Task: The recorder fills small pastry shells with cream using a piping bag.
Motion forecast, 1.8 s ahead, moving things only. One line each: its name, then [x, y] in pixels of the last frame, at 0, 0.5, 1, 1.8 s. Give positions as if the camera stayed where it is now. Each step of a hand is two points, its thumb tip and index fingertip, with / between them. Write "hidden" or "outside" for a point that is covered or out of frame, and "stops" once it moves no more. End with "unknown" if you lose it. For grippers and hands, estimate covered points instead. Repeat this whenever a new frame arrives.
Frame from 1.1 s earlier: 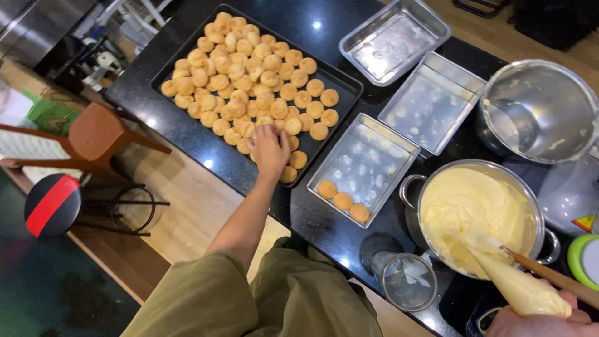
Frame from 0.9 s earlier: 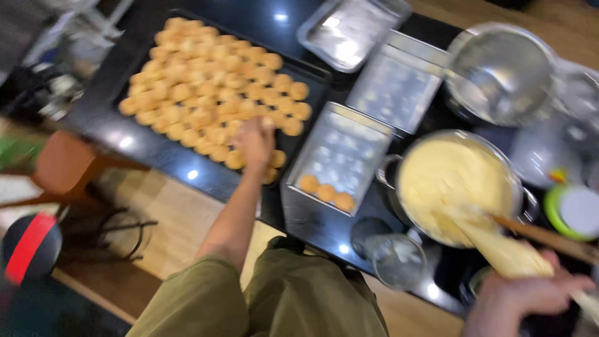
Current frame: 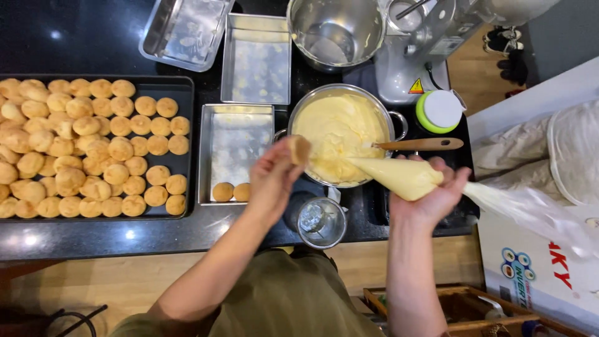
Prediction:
piping bag of yellow cream: [412, 178] [392, 170] [391, 171] [384, 170]
small round pastry shell: [299, 150] [318, 156] stops
left hand: [284, 154]/[286, 141] [313, 166]/[316, 141] [316, 171]/[317, 147] [316, 170]/[317, 147]
right hand: [472, 175]/[442, 176] [455, 156]/[423, 168] [448, 147]/[420, 163] [442, 147]/[415, 161]

